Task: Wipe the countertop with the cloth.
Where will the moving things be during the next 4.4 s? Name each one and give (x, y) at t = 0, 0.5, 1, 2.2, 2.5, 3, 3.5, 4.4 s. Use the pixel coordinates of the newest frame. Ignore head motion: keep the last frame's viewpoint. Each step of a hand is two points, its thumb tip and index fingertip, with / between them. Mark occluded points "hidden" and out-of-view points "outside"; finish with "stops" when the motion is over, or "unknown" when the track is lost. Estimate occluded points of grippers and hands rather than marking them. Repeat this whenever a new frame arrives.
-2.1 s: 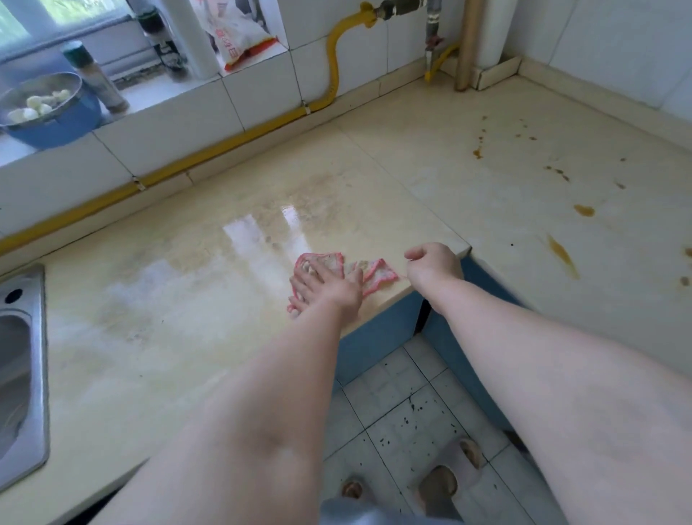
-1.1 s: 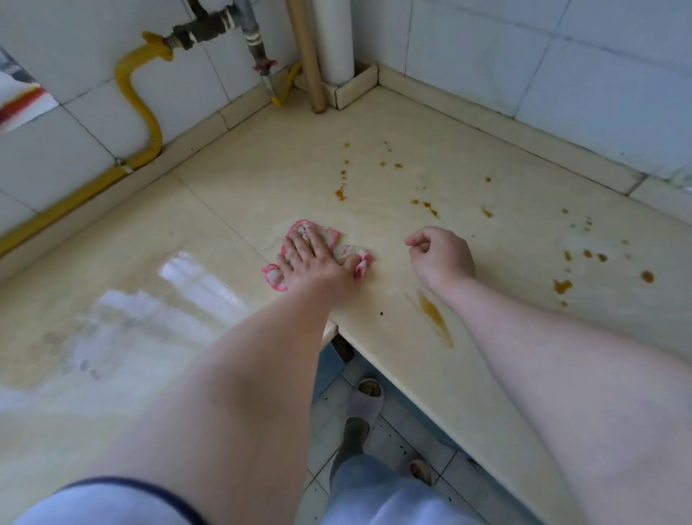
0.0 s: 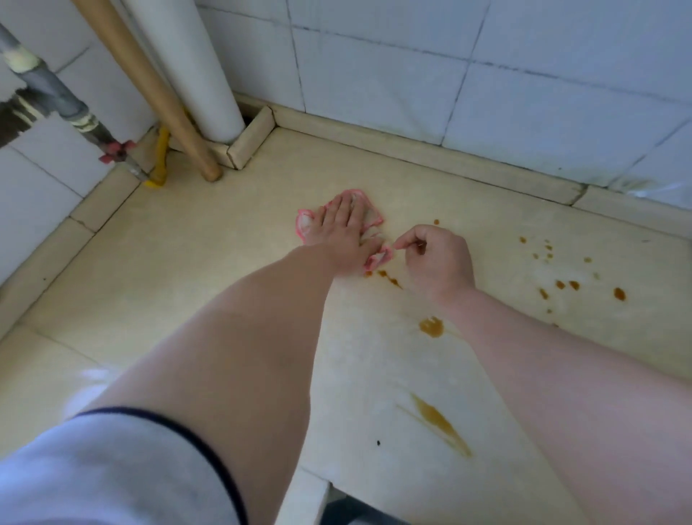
white cloth with pink trim: (348, 225) (398, 276) (380, 325) (357, 434) (408, 462) outside (526, 471) (450, 362)
left hand: (377, 233)/(356, 193) (424, 283)/(402, 242) (415, 337)/(383, 294) (368, 457)/(351, 398) (433, 490)/(407, 423) outside/(611, 497) (538, 516)/(530, 437) (464, 390)/(448, 335)
right hand: (416, 249)/(394, 249) (501, 289)/(476, 286) (532, 358)/(501, 356) outside/(503, 523) outside outside outside (663, 471)/(641, 440)

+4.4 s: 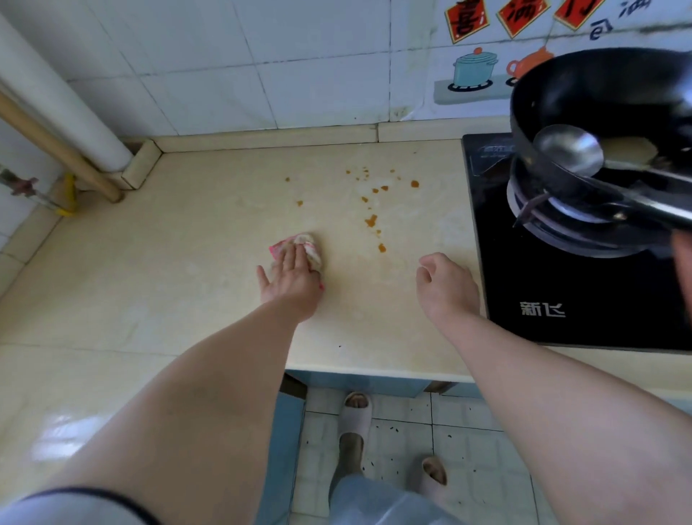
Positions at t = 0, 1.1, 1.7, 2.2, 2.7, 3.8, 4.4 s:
white cloth with pink trim: (299, 258) (269, 198) (366, 174) (423, 197) (443, 279) (292, 215) (311, 276)
left hand: (312, 272)/(296, 242) (215, 185)/(228, 166) (295, 165)/(312, 150) (300, 176)/(319, 164) (324, 233)/(347, 215) (208, 213)/(224, 196) (224, 235)/(242, 211)
right hand: (428, 266)/(424, 259) (259, 200)/(266, 178) (357, 175)/(373, 155) (410, 199)/(442, 183) (428, 283)/(464, 259) (279, 222)/(297, 195) (309, 287)/(302, 257)

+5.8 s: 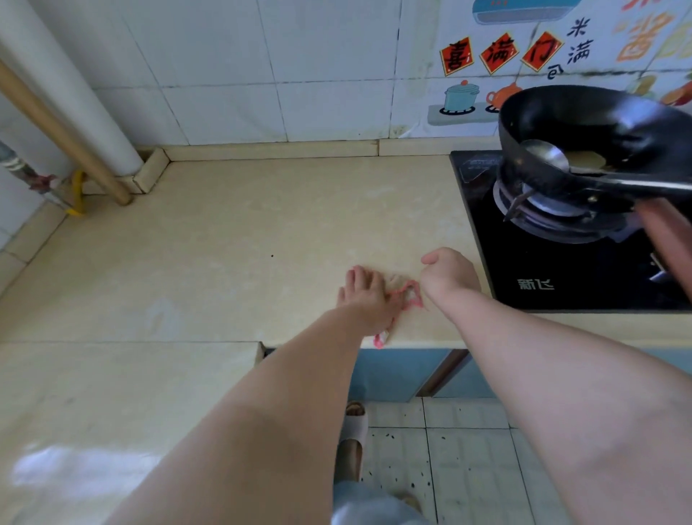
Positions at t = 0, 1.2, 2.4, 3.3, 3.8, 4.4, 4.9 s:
white cloth with pink trim: (391, 300) (396, 239) (257, 168) (160, 243) (51, 465) outside outside
left hand: (400, 296)/(378, 273) (412, 243)/(399, 222) (264, 173)/(265, 163) (179, 240)/(152, 230) (84, 446)/(27, 448) outside outside
right hand: (437, 271)/(426, 256) (429, 246)/(420, 248) (318, 179)/(308, 176) (260, 218)/(246, 222) (192, 351)/(171, 373) outside outside

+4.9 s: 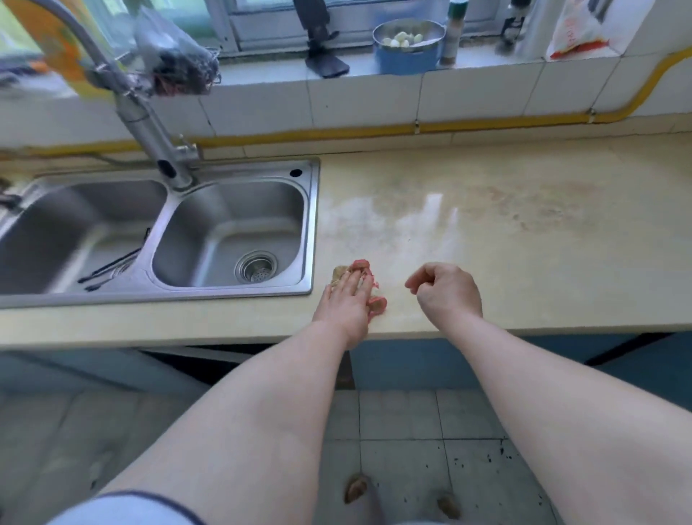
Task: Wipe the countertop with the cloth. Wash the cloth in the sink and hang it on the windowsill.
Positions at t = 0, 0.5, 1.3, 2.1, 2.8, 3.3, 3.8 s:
white cloth with pink trim: (358, 287) (260, 319) hidden (63, 184) (74, 216) (76, 207) (93, 226)
metal faucet lever: (184, 142) (184, 142) (184, 142) (173, 130) (187, 165) stops
left hand: (372, 303)/(367, 269) (264, 333)/(273, 297) (4, 275)/(19, 274) (36, 182)/(62, 166) (46, 211)/(66, 198) (82, 217)/(80, 209) (37, 228)/(54, 222)
right hand: (435, 286)/(409, 286) (341, 304)/(311, 307) (160, 231)/(134, 238) (159, 153)/(169, 135) (125, 183)/(118, 181) (94, 187)/(63, 198) (86, 207)/(78, 217)

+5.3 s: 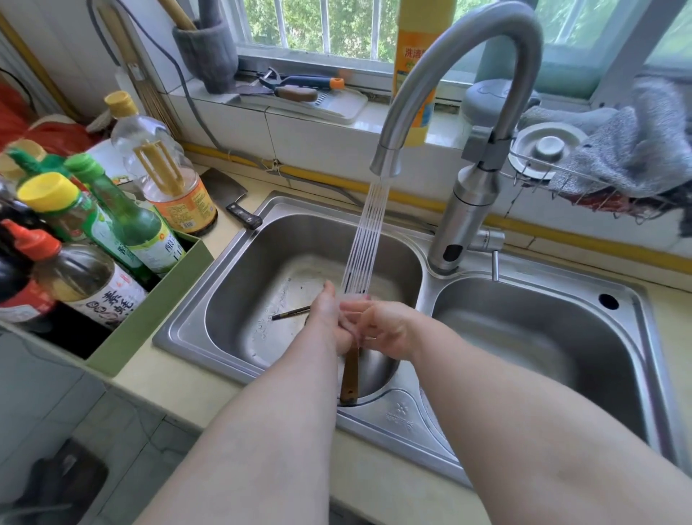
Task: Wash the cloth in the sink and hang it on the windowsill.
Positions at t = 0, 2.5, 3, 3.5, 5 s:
white cloth with pink trim: (353, 314) hidden (420, 276) (448, 284) (474, 88)
metal faucet lever: (495, 265) hidden hidden (515, 234) (515, 234)

